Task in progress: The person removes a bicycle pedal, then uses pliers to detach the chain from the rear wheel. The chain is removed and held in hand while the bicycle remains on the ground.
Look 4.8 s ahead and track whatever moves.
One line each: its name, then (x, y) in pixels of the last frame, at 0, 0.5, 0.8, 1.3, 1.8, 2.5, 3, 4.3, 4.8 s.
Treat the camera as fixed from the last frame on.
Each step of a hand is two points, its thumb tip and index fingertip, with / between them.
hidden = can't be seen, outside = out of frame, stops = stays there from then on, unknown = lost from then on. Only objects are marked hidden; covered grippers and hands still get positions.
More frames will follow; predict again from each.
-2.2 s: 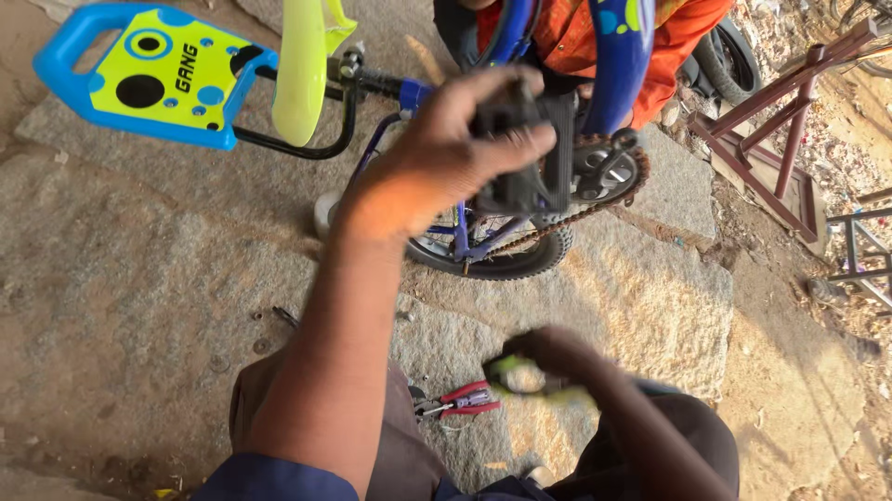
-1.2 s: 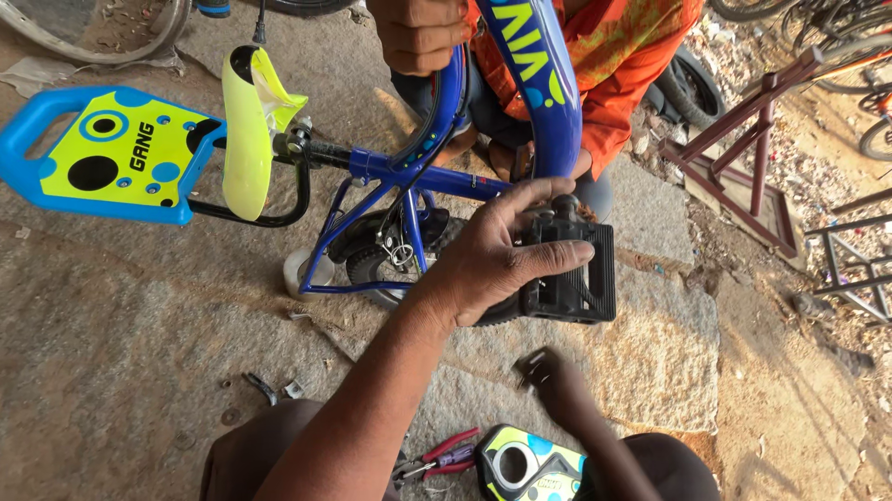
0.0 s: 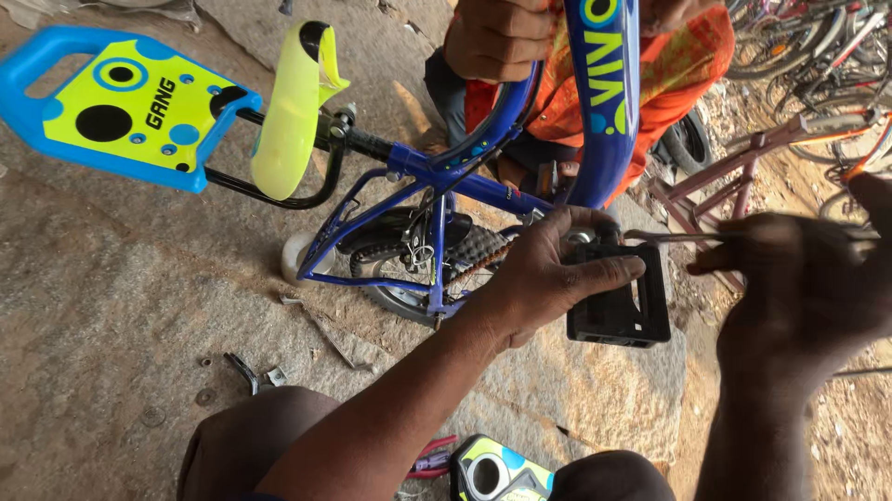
black bicycle pedal: (617, 294) (631, 295) (622, 299) (620, 296) (625, 290) (612, 305) (623, 279) stops
silver open-ended wrench: (704, 237) (677, 250) (697, 274) (660, 213) (681, 239) (683, 233) (684, 230) (652, 204) (683, 208)
right hand: (746, 230)/(813, 193) (702, 237)/(652, 208) (754, 266)/(728, 259) (702, 205)/(715, 176) (749, 187)/(742, 192) (592, 231)/(550, 198) (760, 224)/(736, 230) (698, 185)/(720, 156) (777, 183)/(751, 181)

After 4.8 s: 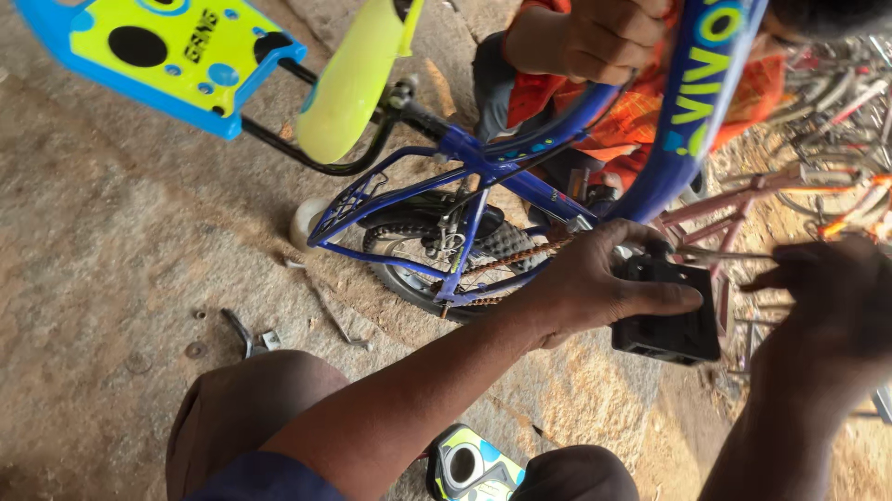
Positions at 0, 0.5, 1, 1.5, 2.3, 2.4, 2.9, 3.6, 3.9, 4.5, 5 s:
black bicycle pedal: (666, 312) (663, 311) (659, 306) (657, 309) (652, 309) (632, 320) (655, 309) (660, 310) (659, 309) (657, 306) (645, 303)
silver open-ended wrench: (732, 256) (727, 258) (723, 259) (717, 254) (694, 241) hidden hidden hidden (765, 268) hidden hidden
left hand: (694, 303)/(666, 251) (694, 298)/(664, 247) (687, 296)/(662, 250) (683, 300)/(660, 256) (672, 298)/(657, 250) (675, 297)/(661, 240) (682, 299)/(660, 254) (682, 298)/(661, 252) (688, 314)/(657, 249) (687, 309)/(658, 248) (688, 304)/(659, 241)
right hand: (836, 250)/(806, 242) (716, 285)/(698, 263) (802, 261)/(818, 247) (807, 275)/(781, 245) (714, 234)/(728, 225) (661, 242)/(650, 229) (754, 291)/(737, 275) (745, 268)/(718, 251) (816, 268)/(784, 271) (754, 249)/(765, 225) (676, 233)/(680, 225)

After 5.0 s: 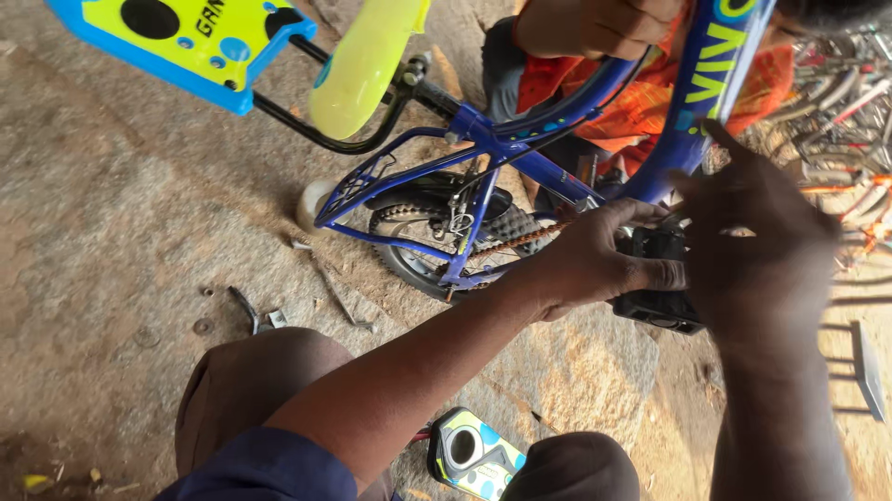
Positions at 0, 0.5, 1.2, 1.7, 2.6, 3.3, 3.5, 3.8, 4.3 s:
silver open-ended wrench: hidden hidden (680, 206) (701, 213) (725, 220) hidden hidden hidden (705, 223)
left hand: (699, 282)/(671, 222) (694, 283)/(669, 226) (684, 278)/(663, 234) (695, 280)/(666, 234) (694, 276)/(664, 233) (690, 276)/(662, 233) (691, 284)/(657, 236) (694, 275)/(655, 236) (691, 273)/(663, 232)
right hand: (689, 212)/(693, 205) (670, 257)/(649, 260) (680, 167)/(701, 129) (677, 264)/(652, 247) (787, 234)/(755, 216) (689, 285)/(700, 261) (622, 294)/(637, 276) (633, 301)/(651, 275) (726, 226)/(722, 223)

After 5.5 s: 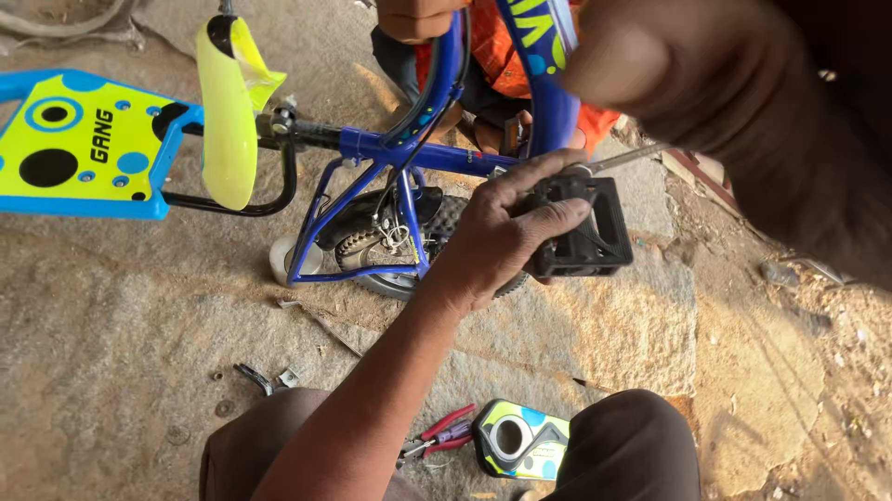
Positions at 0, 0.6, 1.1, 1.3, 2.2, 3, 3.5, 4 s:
blue children's bicycle: (396, 153) (396, 153) (396, 153) (396, 153) (365, 143) (429, 141) (533, 193) (543, 240)
black bicycle pedal: (583, 227) (601, 227) stops
silver open-ended wrench: (630, 156) hidden hidden hidden (439, 387) stops
left hand: (575, 210)/(581, 162) (566, 179)/(541, 146) (111, 52)/(230, 84) (271, 86)/(277, 82) (120, 161)/(154, 186) (222, 144)/(221, 135) (336, 120)/(334, 118) (482, 155)/(465, 129)
right hand: (649, 128)/(659, 117) (724, 164)/(700, 148) (488, 440)/(492, 434) (459, 429)/(452, 423) (484, 360)/(475, 350) (608, 66)/(624, 38) (725, 196)/(687, 193) (681, 269)/(661, 261)

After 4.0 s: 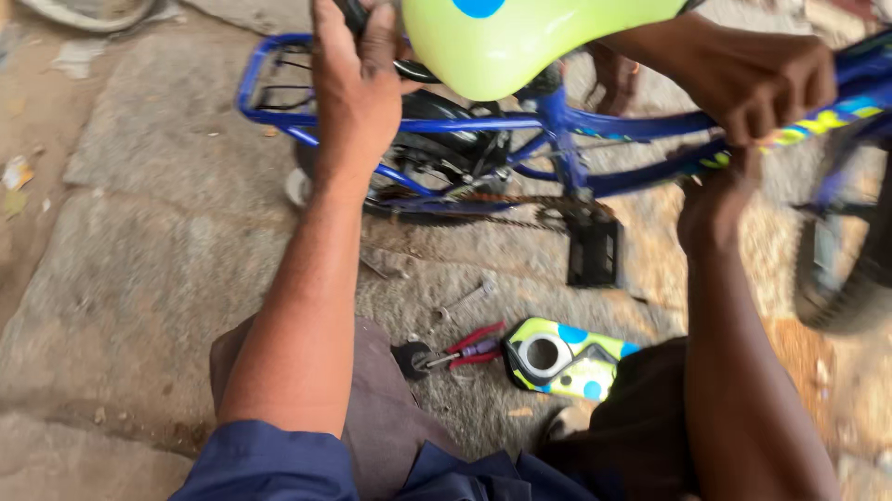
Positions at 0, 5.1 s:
right hand: (750, 138)/(727, 133) (441, 252)/(476, 259)

